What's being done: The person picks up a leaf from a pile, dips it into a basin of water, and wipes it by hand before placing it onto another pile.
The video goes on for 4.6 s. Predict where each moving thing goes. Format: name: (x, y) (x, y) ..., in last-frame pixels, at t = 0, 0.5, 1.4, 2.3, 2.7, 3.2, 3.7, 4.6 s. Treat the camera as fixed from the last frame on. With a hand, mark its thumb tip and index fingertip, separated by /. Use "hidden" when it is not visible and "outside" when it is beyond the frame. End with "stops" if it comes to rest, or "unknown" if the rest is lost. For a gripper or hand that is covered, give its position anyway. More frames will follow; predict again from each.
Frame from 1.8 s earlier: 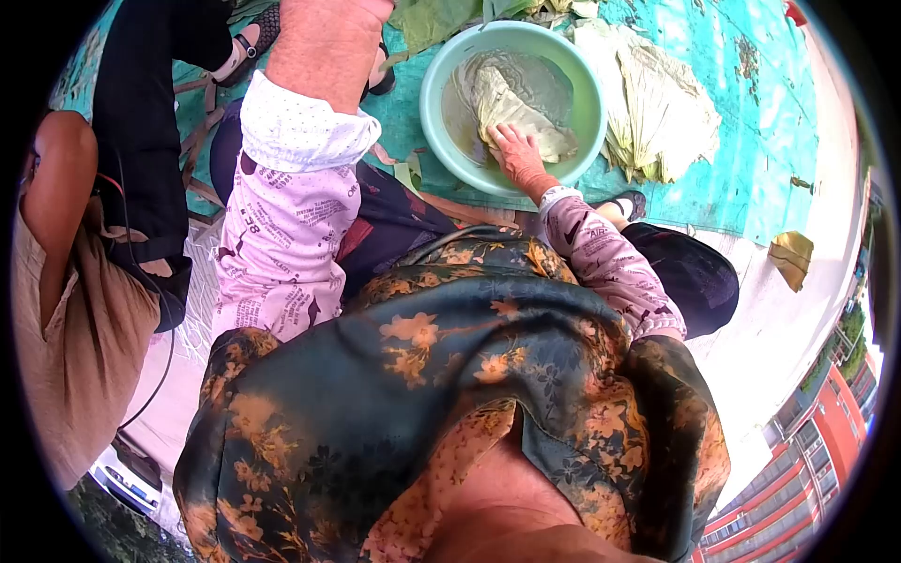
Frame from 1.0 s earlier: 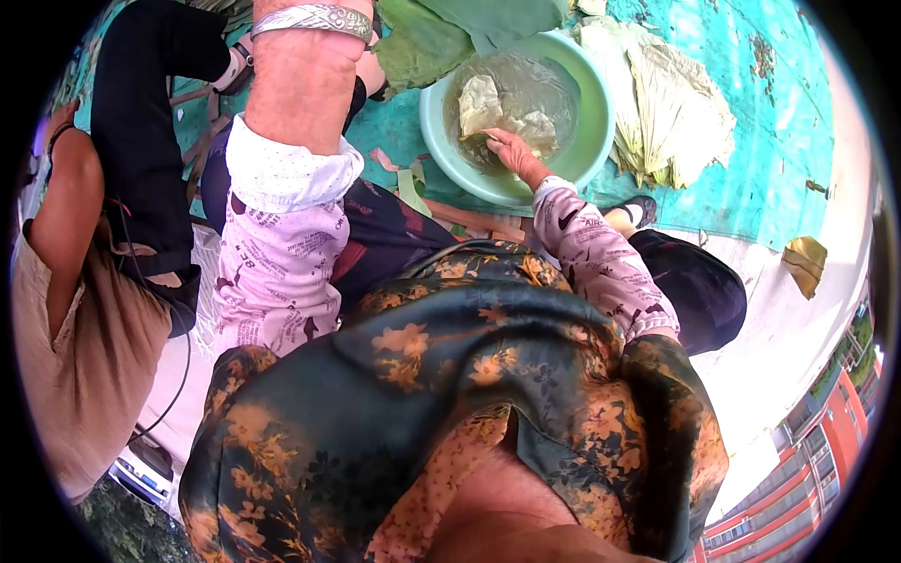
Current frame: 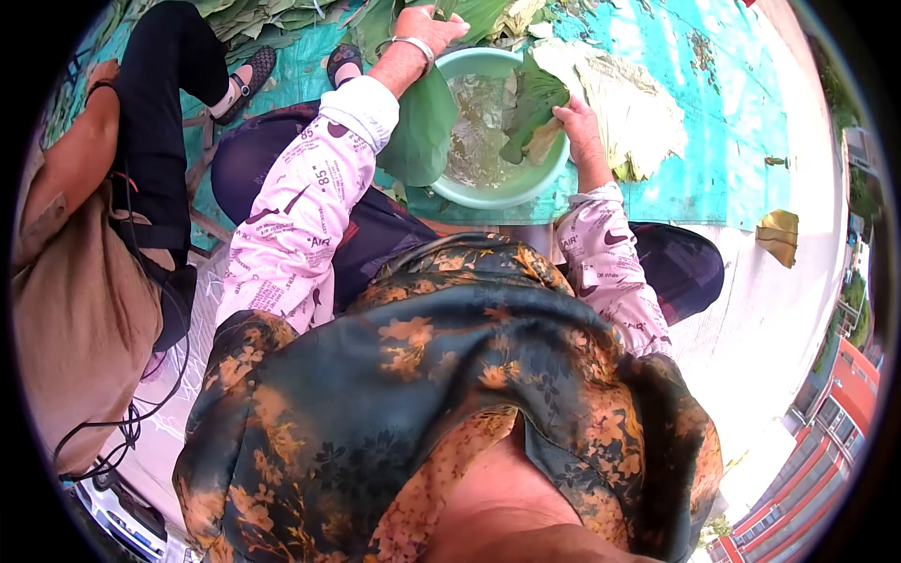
wet lotus leaf, green with pale underside: (532, 108) (517, 87) (527, 99) (512, 121) (516, 129) (510, 136) (515, 129) (621, 62)
folded green lotus leaf: (420, 129) (435, 148) (421, 158) (442, 145) (438, 145) (432, 139) (425, 132) (511, 75)
left hand: (465, 29)/(457, 24) (487, 68)/(465, 60) (472, 74)/(470, 68) (516, 85)/(512, 74) (516, 89)/(511, 80) (486, 92)/(487, 78) (497, 85)/(491, 77) (579, 20)/(578, 12)
right hand: (555, 105)/(552, 97) (561, 97)/(556, 82) (583, 102)/(578, 86) (554, 109)/(549, 95) (541, 115)/(544, 103) (552, 117)/(550, 110) (565, 135)/(564, 125) (672, 65)/(665, 63)

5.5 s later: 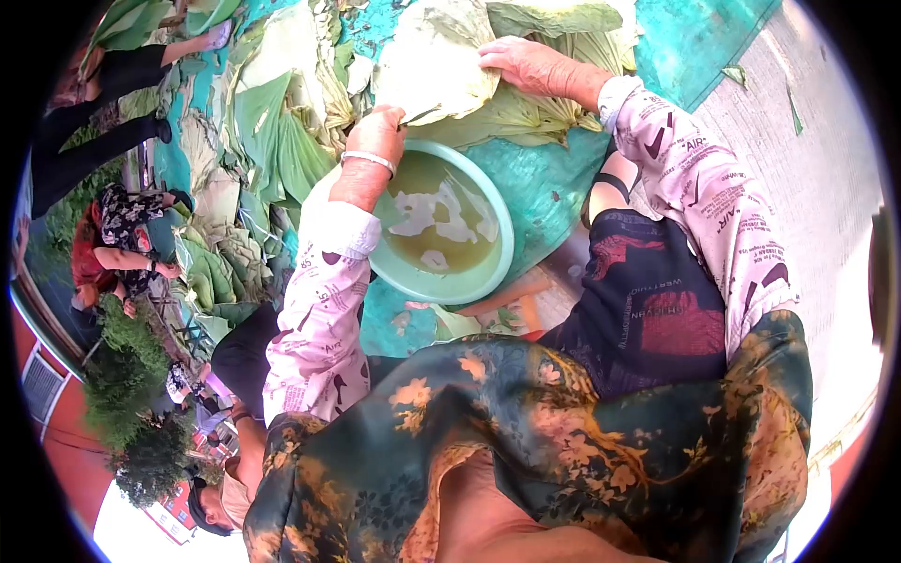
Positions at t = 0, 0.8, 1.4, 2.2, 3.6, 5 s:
wet lotus leaf, green with pale underside: (438, 61) (459, 48) (475, 36) (475, 77) stops
folded green lotus leaf: (383, 208) (343, 131) (357, 125) (332, 112) (399, 199) (412, 200)
left hand: (402, 132)/(401, 120) (479, 97)/(477, 89) (485, 100)/(486, 95) (449, 74)/(435, 51) (351, 193)/(342, 188) (406, 216)/(411, 206)
right hand: (502, 71)/(482, 62) (544, 78)/(513, 71) outside (490, 19)/outside (419, 136)/(429, 131) (443, 177)/(444, 166)

